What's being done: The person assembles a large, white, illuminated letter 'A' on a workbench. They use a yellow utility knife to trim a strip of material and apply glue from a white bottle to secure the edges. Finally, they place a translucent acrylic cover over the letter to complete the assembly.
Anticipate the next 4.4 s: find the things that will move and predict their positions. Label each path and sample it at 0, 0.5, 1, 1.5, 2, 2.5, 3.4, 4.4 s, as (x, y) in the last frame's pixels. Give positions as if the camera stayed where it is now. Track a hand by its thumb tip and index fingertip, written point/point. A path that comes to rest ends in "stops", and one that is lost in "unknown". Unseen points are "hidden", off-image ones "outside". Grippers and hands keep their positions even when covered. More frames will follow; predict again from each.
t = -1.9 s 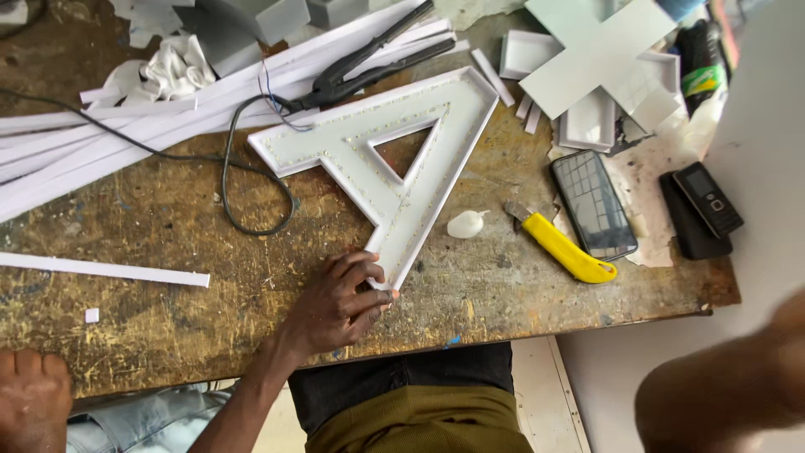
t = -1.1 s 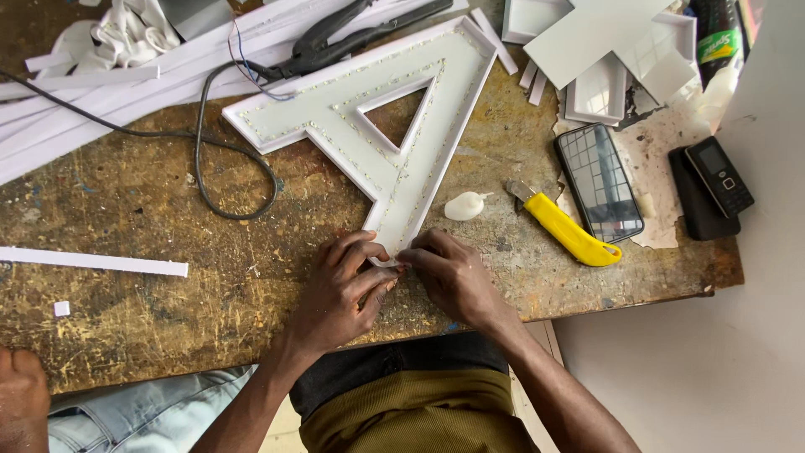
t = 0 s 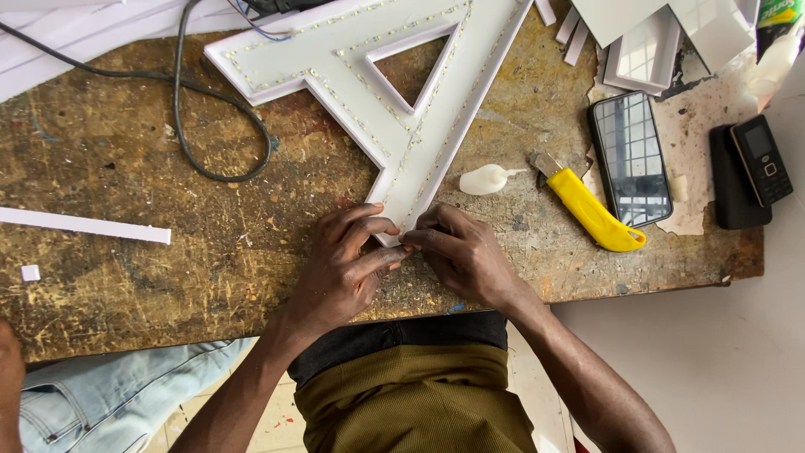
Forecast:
left hand: (388, 260)/(401, 260) (400, 260)/(395, 252) (398, 259)/(396, 257) (390, 256)/(392, 256) (396, 257)/(390, 255) (391, 255)/(389, 259) (396, 255)/(391, 251) (402, 240)/(395, 234)
right hand: (420, 240)/(404, 246) (417, 239)/(406, 246) (415, 240)/(407, 250) (417, 239)/(405, 249) (417, 239)/(403, 247) (417, 238)/(402, 246) (403, 245)/(399, 248) (412, 231)/(407, 229)

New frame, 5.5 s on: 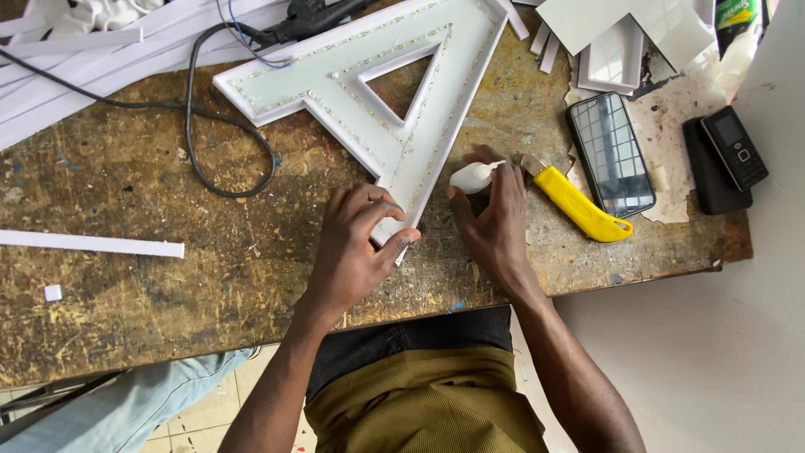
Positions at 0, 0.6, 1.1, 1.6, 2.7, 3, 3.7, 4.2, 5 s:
small white glue bottle: (473, 177) (472, 176) (472, 176) (470, 176) (461, 182) (462, 188) (475, 134) (482, 52) outside
left hand: (412, 233)/(399, 226) (408, 233)/(406, 231) (405, 232)/(403, 235) (408, 232)/(417, 221) (408, 237)/(412, 233) (401, 234)/(409, 235) (406, 244)/(412, 232) (406, 240)/(413, 232) (406, 249)/(411, 239)
right hand: (453, 190)/(476, 156) (457, 183)/(471, 151) (457, 184)/(469, 151) (456, 188)/(475, 152) (448, 194)/(469, 190) (448, 196)/(472, 194) (464, 150)/(483, 116) outside (429, 229)/(418, 221)

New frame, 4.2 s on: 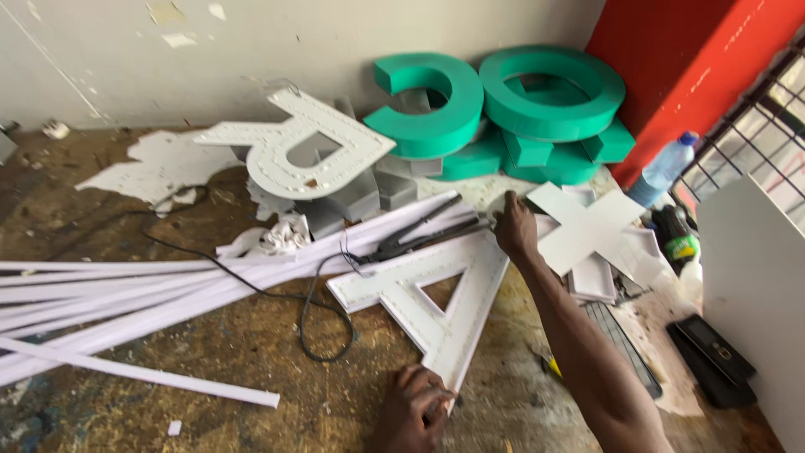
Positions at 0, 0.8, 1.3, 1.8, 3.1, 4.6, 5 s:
small white glue bottle: (496, 272) (498, 207) stops
right hand: (496, 214)/(505, 199) (465, 396)/(457, 390) (464, 403)/(453, 394) (462, 400)/(453, 390) (462, 401)/(455, 391) (460, 404)/(453, 394) (457, 387)/(459, 390)

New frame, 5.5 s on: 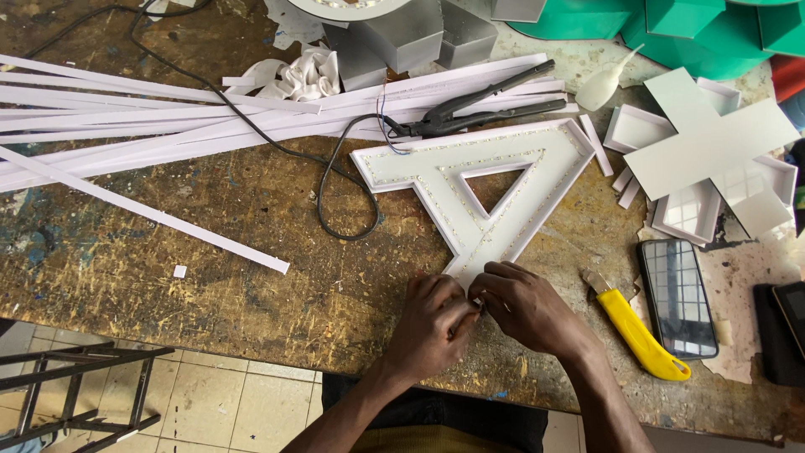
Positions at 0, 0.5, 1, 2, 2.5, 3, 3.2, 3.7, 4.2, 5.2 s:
white letter A tray with LEDs: (484, 198) (484, 198) (484, 198) (484, 198) (484, 198) (484, 198) (484, 198) (484, 198) (484, 198) (489, 231)
left hand: (475, 315)/(468, 313) (475, 312)/(469, 293) (472, 312)/(475, 308) (480, 296)/(477, 298) (481, 299)/(476, 301) (502, 299)/(506, 292) (546, 321)/(536, 313) (538, 335)/(533, 327) (476, 300)/(469, 265) (410, 268)/(393, 228)
right hand: (478, 300)/(473, 301) (485, 298)/(479, 294) (507, 278)/(501, 270) (521, 274)/(515, 262) (522, 275)/(518, 258) (504, 284)/(498, 262) (514, 282)/(519, 264) (503, 286)/(501, 277) (513, 282)/(511, 260) (540, 292)/(545, 265)

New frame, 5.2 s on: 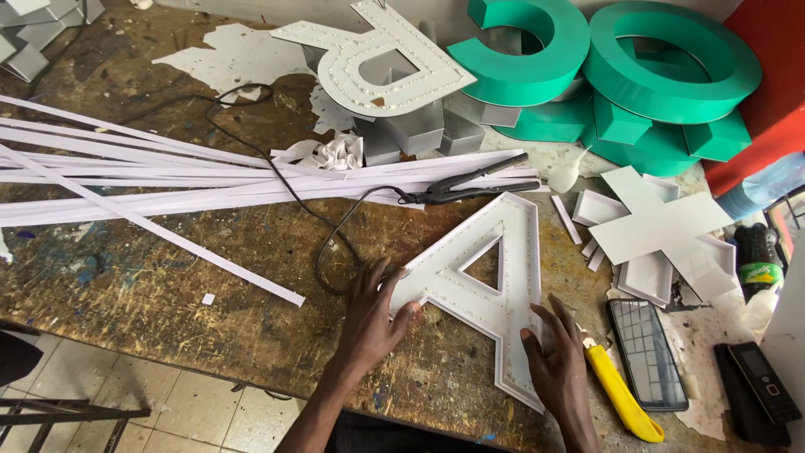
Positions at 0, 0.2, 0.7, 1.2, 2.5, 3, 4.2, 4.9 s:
white letter A tray with LEDs: (482, 279) (480, 276) (477, 270) (477, 270) (477, 270) (477, 270) (493, 285) (466, 261)
white letter R panel with LEDs: (377, 60) (377, 60) (377, 60) (376, 54) (324, 52) (380, 71) (395, 79) (395, 79)
translucent grey letter A cover: (421, 133) (421, 133) (421, 133) (445, 122) outside (608, 88) (437, 218) (455, 216)
left hand: (414, 301)/(401, 266) (406, 282)/(396, 255) (350, 99)/(330, 108) (363, 83)/(358, 90) (311, 104)/(307, 104) (349, 94)/(309, 96) (415, 326)/(428, 294) (483, 335)/(462, 290)
right hand: (525, 331)/(529, 308) (504, 313)/(506, 287) (459, 209)/(457, 191) (424, 112)/(441, 125) (572, 113)/(618, 84) (618, 214)/(630, 190) (530, 276)/(537, 253) (533, 310)/(531, 276)

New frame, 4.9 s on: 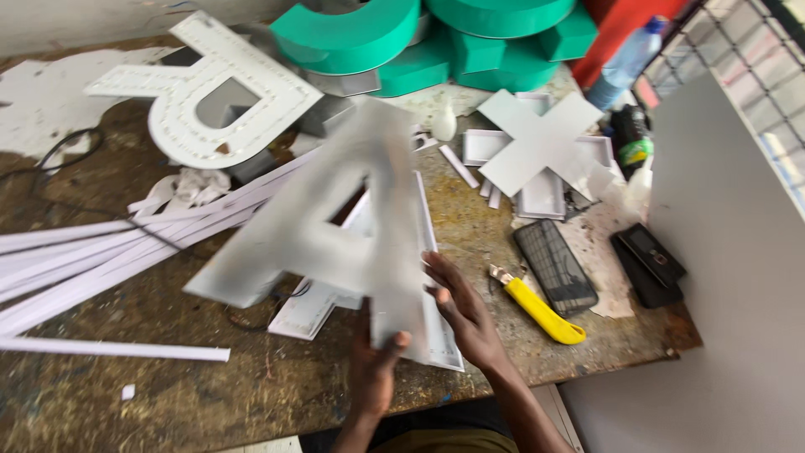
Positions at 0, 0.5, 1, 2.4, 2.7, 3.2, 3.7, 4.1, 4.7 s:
translucent grey letter A cover: (346, 220) (400, 221) (425, 204) (425, 212) (413, 234) (431, 270) (430, 270) (434, 260) (431, 258)
left hand: (405, 333)/(379, 288) (451, 343)/(412, 283) (297, 306)/(294, 303) (307, 305)/(305, 301) (307, 304)/(306, 305) (353, 322)/(352, 326) (337, 354)/(348, 330) (332, 356)/(337, 347) (315, 352)/(326, 332)
right hand: (439, 295)/(434, 255) (426, 329)/(471, 254) (438, 298)/(469, 242) (444, 296)/(483, 238) (445, 315)/(479, 256) (478, 345)/(493, 285) (473, 344)/(487, 291) (475, 337)/(485, 290) (471, 330)/(479, 288)

